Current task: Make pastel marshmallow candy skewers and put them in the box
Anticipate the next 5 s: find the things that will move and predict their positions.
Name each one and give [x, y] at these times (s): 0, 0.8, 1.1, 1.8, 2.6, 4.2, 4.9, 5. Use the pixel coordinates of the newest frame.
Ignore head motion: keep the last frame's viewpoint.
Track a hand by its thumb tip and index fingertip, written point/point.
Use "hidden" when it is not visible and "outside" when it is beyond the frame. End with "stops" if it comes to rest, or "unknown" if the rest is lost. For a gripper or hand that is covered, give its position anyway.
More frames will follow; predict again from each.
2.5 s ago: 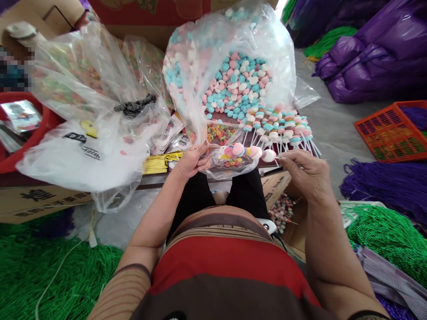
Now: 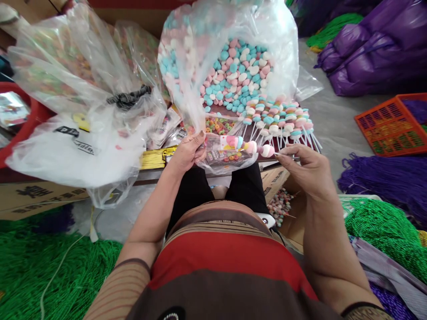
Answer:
pastel marshmallow skewer with a white bottom candy: [246, 146] [239, 142] [230, 143] [213, 138] [210, 144] [219, 134] [226, 133] [227, 129]
clear printed candy wrapper: [219, 143] [216, 133] [211, 133] [197, 116] [204, 133] [217, 129] [226, 132] [227, 131]
left hand: [209, 130]/[211, 142] [189, 117]/[218, 134] [231, 138]/[226, 147] [197, 111]/[210, 112] [224, 134]/[228, 145] [224, 140]/[229, 141] [240, 158]/[233, 167] [230, 153]/[228, 157]
right hand: [276, 154]/[276, 157] [266, 155]/[261, 162] [252, 159]/[247, 166] [235, 169]/[228, 167] [227, 169]/[221, 174] [225, 166]/[222, 165] [229, 167]/[224, 159] [231, 166]/[228, 175]

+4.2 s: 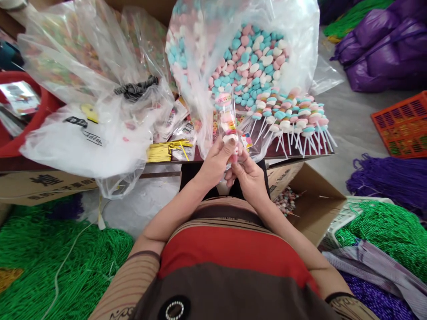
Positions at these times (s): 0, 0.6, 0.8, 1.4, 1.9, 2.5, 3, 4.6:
pastel marshmallow skewer with a white bottom candy: [228, 127] [236, 127] [237, 122] [240, 130] [282, 153] [159, 113] [144, 121] [206, 123]
clear printed candy wrapper: [227, 123] [235, 125] [237, 124] [240, 130] [282, 153] [159, 113] [143, 120] [206, 123]
gold twist tie: hidden hidden hidden hidden hidden hidden [184, 145] [206, 140]
left hand: [234, 133]/[239, 135] [250, 154]/[242, 163] [240, 148]/[236, 152] [252, 157]/[249, 164] [262, 165]/[255, 168] [164, 133]/[174, 144] [153, 129]/[162, 144] [203, 131]/[205, 148]
right hand: [233, 161]/[229, 160] [237, 162]/[231, 154] [240, 162]/[235, 171] [254, 165]/[249, 161] [261, 157]/[268, 154] [184, 150]/[184, 151] [190, 148]/[189, 150] [207, 140]/[211, 146]

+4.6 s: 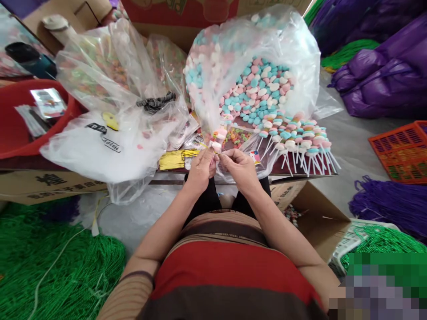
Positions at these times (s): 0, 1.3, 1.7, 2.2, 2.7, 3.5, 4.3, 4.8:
pastel marshmallow skewer with a white bottom candy: [218, 138] [231, 139] [229, 137] [228, 136] [226, 138] [224, 165] [263, 210] [303, 225]
clear printed candy wrapper: [218, 138] [232, 136] [230, 135] [229, 133] [226, 136] [224, 165] [263, 212] [301, 225]
left hand: [215, 145]/[215, 161] [223, 151]/[219, 163] stops
right hand: [219, 154]/[220, 160] [227, 156]/[222, 159] [226, 153]/[224, 157] [225, 151]/[224, 156] [224, 154]/[228, 163] [234, 159]/[233, 164] [259, 182]/[257, 184] [310, 206]/[307, 208]

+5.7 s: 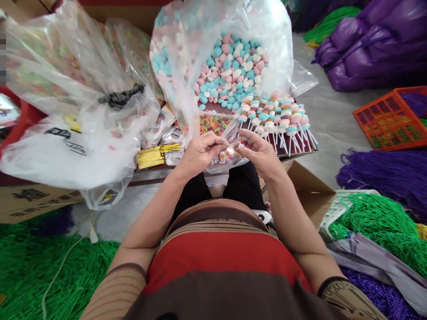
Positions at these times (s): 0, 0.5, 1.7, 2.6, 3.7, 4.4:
clear printed candy wrapper: [225, 153] [234, 153] [212, 135] [208, 140] [213, 154] [212, 155]
pastel marshmallow skewer with a blue bottom candy: hidden hidden [270, 111] [249, 137] [254, 153] [248, 156]
left hand: [226, 145]/[228, 146] [231, 149]/[217, 160] [198, 135]/[197, 150] [195, 142]/[197, 146] [203, 150]/[206, 153] [199, 143]/[204, 148]
right hand: [234, 147]/[236, 131] [247, 143]/[247, 157] [260, 127]/[269, 113] [267, 155]/[264, 154] [284, 151]/[280, 152] [287, 154]/[285, 160]

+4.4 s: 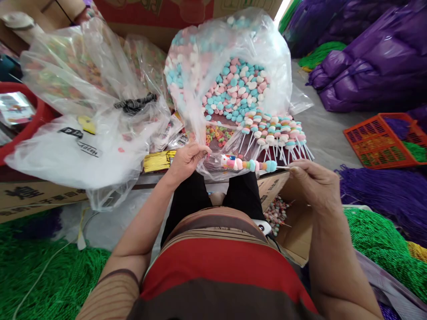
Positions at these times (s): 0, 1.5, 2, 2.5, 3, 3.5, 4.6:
clear printed candy wrapper: [220, 163] [217, 151] [226, 147] [215, 139] [219, 144] [228, 142] [218, 145]
pastel marshmallow skewer with a blue bottom candy: [251, 165] [229, 166] [239, 166] [228, 157] [225, 157] [230, 148] [218, 148]
right hand: [288, 166]/[286, 171] [259, 191]/[238, 190] [249, 188]/[236, 194] [242, 180]/[236, 181] [236, 180]/[230, 185] [242, 173]/[239, 174] [246, 169]/[241, 163]

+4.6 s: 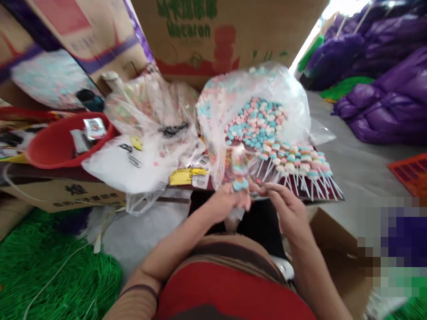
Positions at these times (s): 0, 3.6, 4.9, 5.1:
clear printed candy wrapper: [239, 167] [204, 150] [213, 148] [207, 149]
pastel marshmallow skewer with a blue bottom candy: [239, 170] [204, 152] [212, 151] [207, 152]
gold twist tie: hidden [201, 167] [212, 166] [210, 167]
left hand: [255, 193]/[256, 200] [200, 161]/[200, 173] [211, 163]/[215, 174] [212, 162]/[212, 158]
right hand: [264, 192]/[259, 186] [204, 167]/[205, 171] [213, 166]/[214, 169] [213, 166]/[215, 171]

